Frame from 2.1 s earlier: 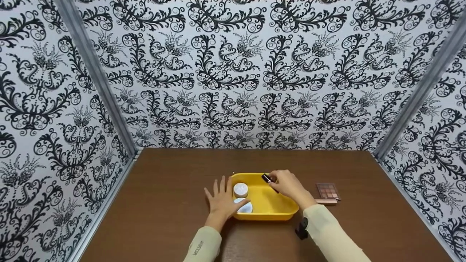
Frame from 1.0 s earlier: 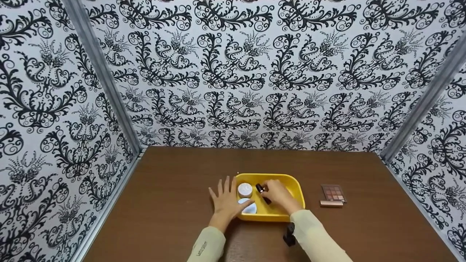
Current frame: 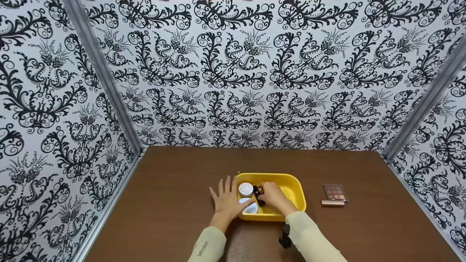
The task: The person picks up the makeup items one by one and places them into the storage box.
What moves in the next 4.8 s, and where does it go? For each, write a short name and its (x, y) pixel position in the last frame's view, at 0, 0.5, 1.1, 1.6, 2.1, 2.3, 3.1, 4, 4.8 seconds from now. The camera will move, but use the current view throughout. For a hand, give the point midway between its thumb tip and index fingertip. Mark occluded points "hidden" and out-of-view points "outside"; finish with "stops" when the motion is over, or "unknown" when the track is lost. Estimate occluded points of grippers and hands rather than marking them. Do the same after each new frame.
right hand: (260, 196) (259, 196) (260, 194) (265, 192) (269, 191) (271, 191) (292, 189) (315, 195) (332, 204)

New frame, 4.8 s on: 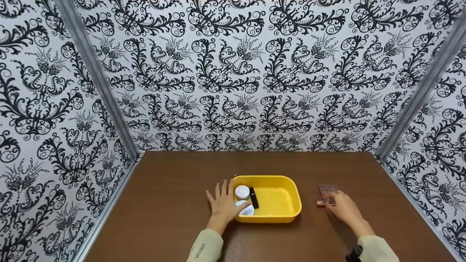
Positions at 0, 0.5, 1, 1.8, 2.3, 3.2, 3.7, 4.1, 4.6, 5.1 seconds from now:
rose-gold lipstick tube: (325, 203) (325, 203) (324, 203) (319, 202) (312, 195) (294, 187) (282, 197) (271, 200) (263, 198) (260, 201)
right hand: (328, 204) (330, 207) (330, 209) (325, 207) (318, 200) (299, 191) (287, 189) (273, 190) (266, 189) (260, 199)

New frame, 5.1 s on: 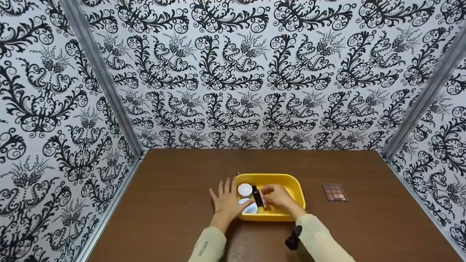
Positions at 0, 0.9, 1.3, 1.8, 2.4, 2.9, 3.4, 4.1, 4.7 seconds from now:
square eyeshadow palette: (335, 192) (335, 192) (335, 192) (335, 192) (333, 191) (332, 191) (333, 193) (332, 194) (324, 189)
right hand: (263, 197) (261, 194) (273, 186) (302, 179) (324, 186) (331, 193) (332, 200) (336, 193) (333, 186)

